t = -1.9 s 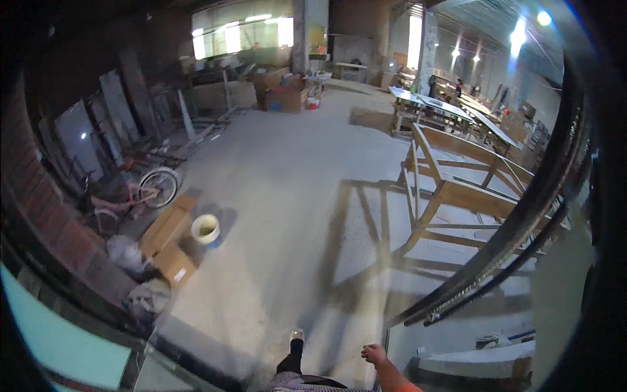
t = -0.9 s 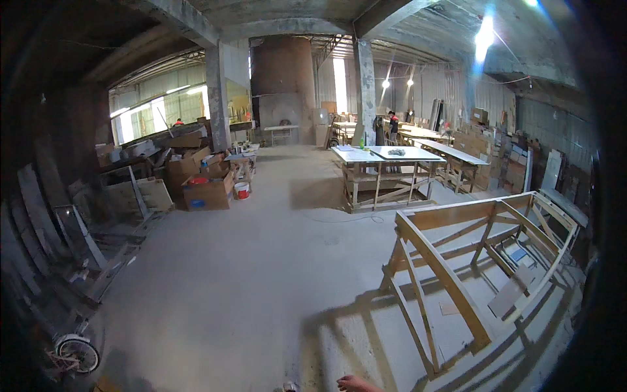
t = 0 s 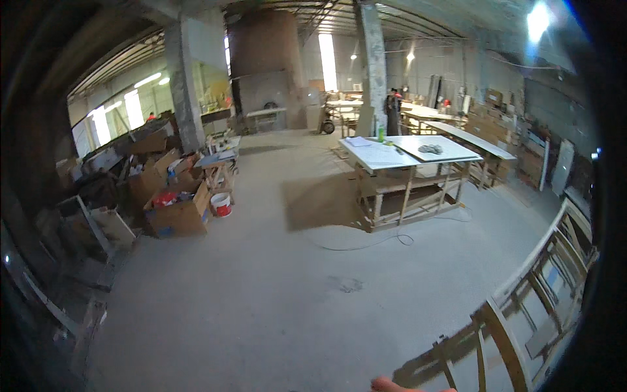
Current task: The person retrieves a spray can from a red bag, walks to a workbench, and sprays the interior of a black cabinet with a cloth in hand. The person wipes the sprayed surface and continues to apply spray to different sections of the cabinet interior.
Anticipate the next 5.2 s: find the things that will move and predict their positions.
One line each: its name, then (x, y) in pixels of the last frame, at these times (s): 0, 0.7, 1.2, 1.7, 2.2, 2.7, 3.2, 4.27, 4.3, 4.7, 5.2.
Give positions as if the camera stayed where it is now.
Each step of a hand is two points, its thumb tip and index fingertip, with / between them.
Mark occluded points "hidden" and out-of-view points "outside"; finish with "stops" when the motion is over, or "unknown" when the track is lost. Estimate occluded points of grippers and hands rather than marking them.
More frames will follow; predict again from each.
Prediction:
left hand: outside (262, 288)/(261, 291) (267, 257)/(265, 261) (273, 217)/(272, 221) (283, 196)/(282, 198) (283, 179)/(283, 181) (292, 160)/(292, 162) (304, 138)/(304, 139) (305, 138)/(305, 138) (310, 135)/(310, 136) (323, 129)/(323, 130)
right hand: (363, 384)/(367, 389) (343, 305)/(345, 310) (331, 231)/(331, 233) (329, 205)/(329, 207) (335, 185)/(336, 185) (328, 170)/(329, 172) (325, 158)/(326, 159) (327, 143)/(327, 144) (328, 143)/(328, 144) (331, 136)/(331, 137) (337, 134)/(336, 135)

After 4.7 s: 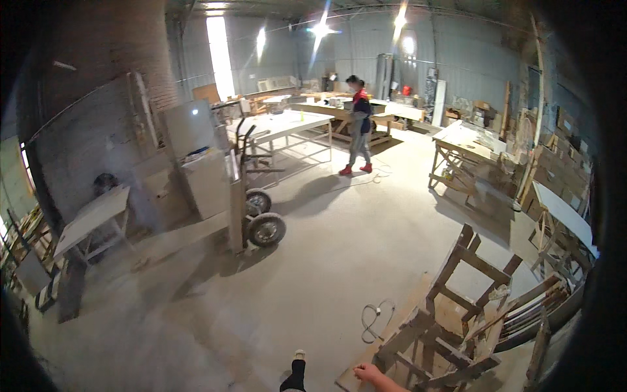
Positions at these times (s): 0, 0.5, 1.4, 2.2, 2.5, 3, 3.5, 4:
left hand: outside (276, 297)/(274, 299) (323, 222)/(322, 223) (346, 186)/(346, 188) (349, 182)/(349, 184) (355, 159)/(354, 160) (356, 160)/(356, 161) (366, 149)/(366, 150)
right hand: (354, 370)/(354, 374) (362, 338)/(361, 344) (384, 238)/(383, 242) (401, 196)/(401, 198) (400, 185)/(401, 188) unknown

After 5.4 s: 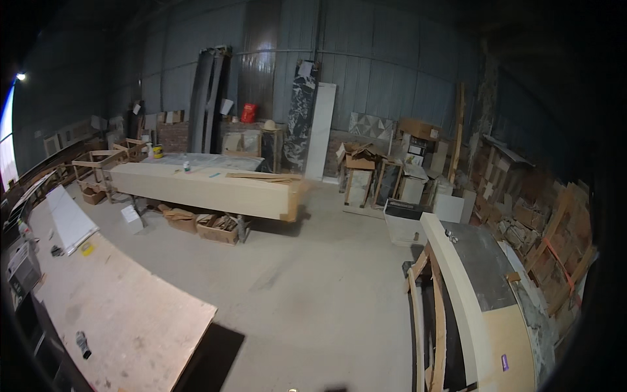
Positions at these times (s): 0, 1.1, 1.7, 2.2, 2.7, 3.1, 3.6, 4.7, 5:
left hand: outside (292, 296)/(291, 300) (323, 224)/(322, 225) (303, 221)/(302, 223) (283, 191)/(282, 193) (279, 187)/(279, 189) (265, 186)/(266, 190) (214, 159)/(213, 161) (213, 155)/(212, 157)
right hand: outside (374, 263)/(375, 267) (360, 228)/(360, 230) (334, 187)/(334, 189) (319, 182)/(320, 183) (301, 172)/(302, 173) (268, 162)/(268, 164) (221, 148)/(222, 150) (234, 139)/(233, 140)

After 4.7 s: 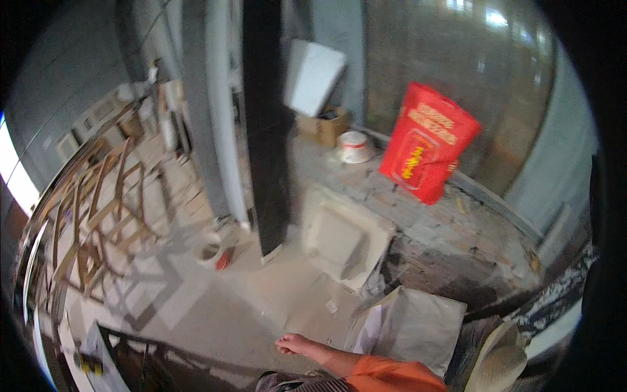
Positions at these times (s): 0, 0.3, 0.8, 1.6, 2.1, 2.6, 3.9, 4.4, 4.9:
red tote bag with yellow lettering: (427, 143) (427, 143) (427, 143) (426, 141) (417, 158) (415, 123) (429, 135) (408, 114) (422, 103)
crumpled red and gold bag: hidden hidden hidden (449, 117) (449, 117) (448, 129) (436, 130) (468, 82) (523, 164)
left hand: (248, 372)/(247, 374) (253, 327)/(251, 329) (289, 250)/(289, 251) (387, 176)/(405, 199) (391, 181)/(405, 192) (375, 156)/(374, 152) (396, 129)/(399, 124) (409, 88)/(407, 84) (413, 74)/(412, 71)
right hand: (275, 341)/(278, 347) (339, 287)/(336, 291) (419, 175)/(420, 170) (444, 152)/(440, 138) (427, 177)/(419, 160) (424, 147)/(418, 132) (450, 128)/(451, 121) (488, 80)/(489, 72) (540, 172)/(546, 166)

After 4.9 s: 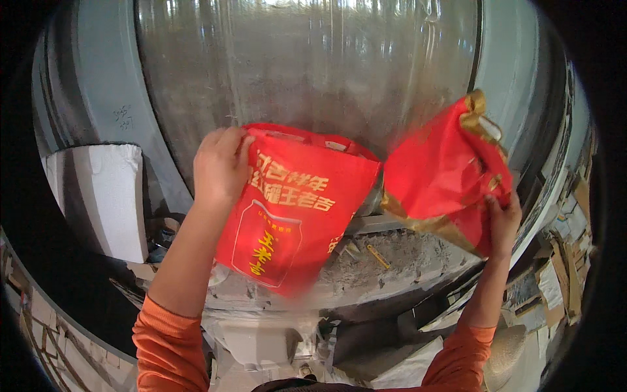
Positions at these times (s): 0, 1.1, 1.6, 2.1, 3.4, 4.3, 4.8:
red tote bag with yellow lettering: (291, 211) (283, 230) (264, 233) (272, 232) (259, 253) (278, 233) (278, 233)
crumpled red and gold bag: (451, 178) (398, 235) (386, 241) (426, 219) (254, 176) (286, 178) hidden
black and silver spray can: hidden hidden hidden (227, 163) (286, 257) (194, 377) outside
left hand: (248, 143)/(244, 136) (265, 242)/(267, 238) (282, 231)/(282, 226) (178, 200)/(187, 151) (251, 281)/(254, 243) outside/(207, 383) outside
right hand: (491, 195)/(497, 185) (423, 251)/(426, 245) (416, 258)/(419, 252) (468, 248)/(473, 238) (277, 198)/(268, 182) (279, 373)/(274, 365) outside

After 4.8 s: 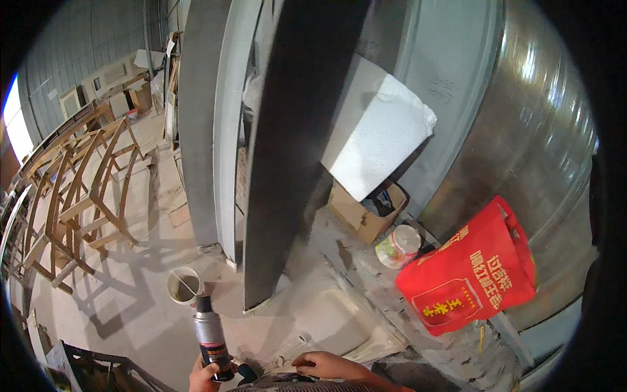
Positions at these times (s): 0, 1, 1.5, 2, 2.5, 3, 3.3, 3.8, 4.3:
black and silver spray can: (212, 340) (97, 321) (75, 305) (47, 288) (31, 279) (23, 287) (17, 281) (13, 270) (8, 258)
left hand: (215, 364)/(222, 350) (103, 322)/(104, 322) (76, 298)/(81, 307) (48, 283)/(51, 289) (33, 272)/(35, 280) (25, 281)/(26, 285) (17, 278)/(18, 281) (13, 270)/(15, 271) (8, 257)/(10, 259)
right hand: (297, 370)/(293, 365) (132, 301)/(134, 304) (98, 277)/(100, 280) (67, 259)/(68, 261) (45, 256)/(46, 258) (34, 263)/(35, 266) (30, 258)/(32, 258) (25, 261)/(26, 261) (17, 254)/(18, 256)

